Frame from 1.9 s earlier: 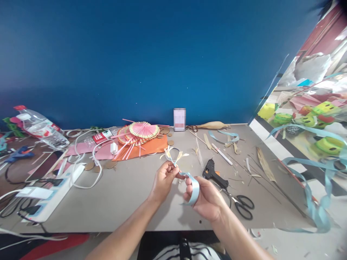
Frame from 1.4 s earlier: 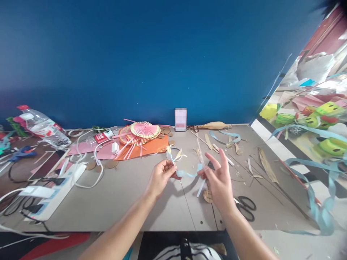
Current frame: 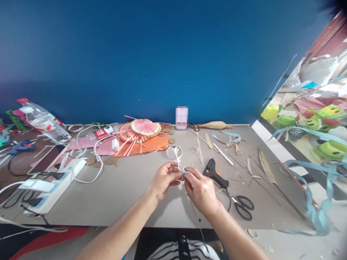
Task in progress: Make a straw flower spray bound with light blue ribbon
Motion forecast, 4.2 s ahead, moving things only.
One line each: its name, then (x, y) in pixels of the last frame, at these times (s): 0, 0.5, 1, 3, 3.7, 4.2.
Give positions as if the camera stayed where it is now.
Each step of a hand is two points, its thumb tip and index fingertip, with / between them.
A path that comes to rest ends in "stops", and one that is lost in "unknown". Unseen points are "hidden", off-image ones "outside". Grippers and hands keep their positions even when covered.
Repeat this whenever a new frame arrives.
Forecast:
straw flower spray on a thin stem: (179, 168) (180, 168) (181, 169) (158, 153) (176, 152) (182, 155)
light blue ribbon strip: (184, 171) (184, 175) (189, 174) (146, 177) (164, 176) (182, 171)
single small straw flower: (197, 151) (197, 151) (197, 151) (196, 149) (183, 150) (186, 151)
left hand: (183, 173)/(180, 168) (183, 173)/(182, 169) (183, 172)/(184, 171) (161, 156)/(160, 156) (179, 157)/(179, 155) (181, 157)/(181, 159)
right hand: (188, 180)/(181, 179) (185, 176)/(185, 175) (183, 174)/(186, 177) (197, 152)/(199, 152) (180, 154)/(183, 159) (182, 155)/(184, 160)

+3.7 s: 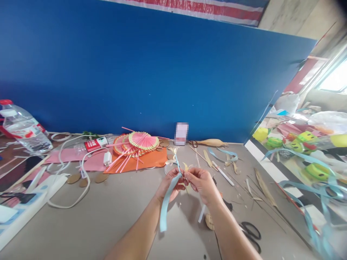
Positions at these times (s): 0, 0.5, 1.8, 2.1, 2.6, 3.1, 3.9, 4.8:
straw flower spray on a thin stem: (179, 170) (185, 173) (184, 171) (185, 171) (186, 172) (186, 173) stops
light blue ribbon strip: (166, 199) (186, 193) stops
left hand: (182, 176)/(182, 173) (185, 175)/(184, 178) (185, 174)/(185, 176) (186, 175)/(187, 175) (186, 176)/(187, 177) (187, 176)/(188, 178) (187, 175)/(189, 176) (187, 176)/(187, 181)

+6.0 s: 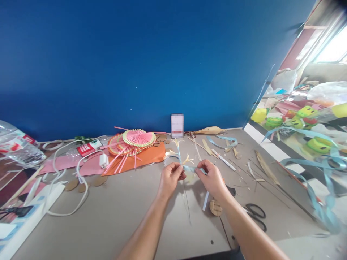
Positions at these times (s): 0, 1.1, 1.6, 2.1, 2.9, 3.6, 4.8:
straw flower spray on a thin stem: (181, 165) (187, 169) (187, 170) (183, 166) (184, 167) (186, 167) (183, 166)
light blue ribbon strip: (191, 169) (191, 162) (191, 161) (182, 173) (193, 171) (194, 169) (191, 171)
single small straw flower: (188, 160) (195, 166) (196, 166) (191, 160) (193, 161) (194, 161) (191, 161)
left hand: (184, 166)/(184, 170) (189, 171)/(188, 175) (190, 171)/(189, 175) (184, 174)/(184, 173) (186, 168)/(186, 168) (188, 169)/(188, 167) (184, 167)/(185, 168)
right hand: (198, 170)/(198, 169) (194, 156)/(196, 155) (200, 158)/(194, 158) (187, 178)/(179, 181) (190, 169)/(190, 172) (190, 167)/(189, 170) (186, 171)/(187, 173)

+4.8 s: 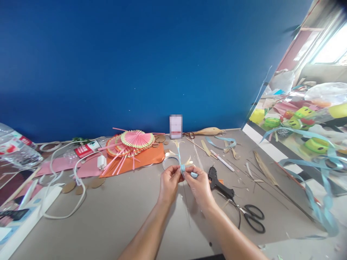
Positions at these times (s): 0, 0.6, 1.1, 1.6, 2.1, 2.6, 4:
straw flower spray on a thin stem: (181, 168) (182, 167) (182, 167) (181, 167) (182, 167) (183, 168) (188, 169)
single small straw flower: (189, 162) (190, 162) (188, 161) (187, 160) (190, 163) (191, 165) (197, 167)
right hand: (183, 172)/(184, 174) (186, 171)/(190, 172) (184, 169)/(187, 170) (185, 173)/(185, 166) (186, 173)/(187, 171) (186, 171)/(188, 172) (190, 169)/(192, 170)

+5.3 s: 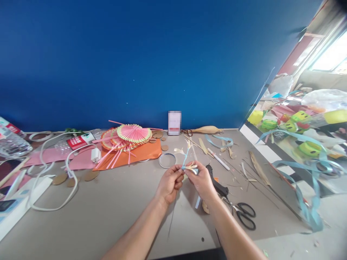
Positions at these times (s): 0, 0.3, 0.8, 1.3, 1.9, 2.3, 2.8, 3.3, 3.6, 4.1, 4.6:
light blue ribbon strip: (191, 170) (191, 171) (191, 172) (192, 174) (193, 172) (195, 166) (196, 168) (181, 179) (178, 184) (179, 192) (181, 181)
single small straw flower: (192, 167) (192, 166) (192, 170) (192, 169) (193, 173) (195, 175) (194, 175) (189, 169) (187, 166) stops
left hand: (184, 170)/(182, 169) (183, 170)/(180, 169) (184, 171)/(181, 171) (183, 169)/(179, 172) (184, 171)/(179, 175) (186, 172)/(180, 175) (187, 171)/(184, 174) (181, 168)/(179, 170) (178, 166)/(176, 169) stops
right hand: (186, 170)/(187, 168) (185, 170)/(186, 170) (188, 173)/(187, 174) (190, 173)/(187, 173) (192, 176)/(188, 173) (196, 167)/(193, 165) (198, 170)/(195, 168) (186, 187)/(175, 185) (186, 191)/(173, 183) (188, 191)/(175, 183) (184, 175)/(183, 172)

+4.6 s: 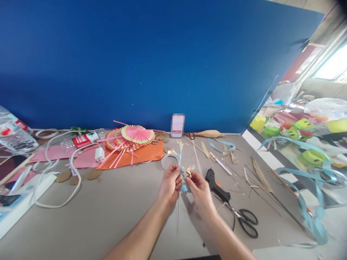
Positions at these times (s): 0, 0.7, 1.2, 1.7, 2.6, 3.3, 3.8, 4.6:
straw flower spray on a thin stem: (179, 168) (181, 167) (183, 168) (182, 168) (184, 169) (185, 169) (187, 169) (188, 170)
light blue ribbon strip: (184, 184) (183, 184) (186, 181) (185, 180) (187, 182) (188, 184) (190, 185) (192, 184)
single small straw flower: (189, 170) (191, 167) (193, 168) (191, 170) (192, 174) (194, 171) (196, 168) (197, 170)
left hand: (182, 168)/(178, 169) (182, 167)/(180, 169) (184, 170)/(182, 171) (183, 169)/(181, 173) (183, 170)/(182, 173) (185, 170)/(184, 173) (188, 173)/(189, 172) (189, 172)/(189, 173)
right hand: (187, 178)/(185, 175) (184, 169)/(184, 171) (184, 171)/(186, 172) (183, 172)/(185, 172) (186, 172)/(187, 173) (187, 172)/(189, 171) (189, 171)/(191, 171) (190, 173)/(191, 175)

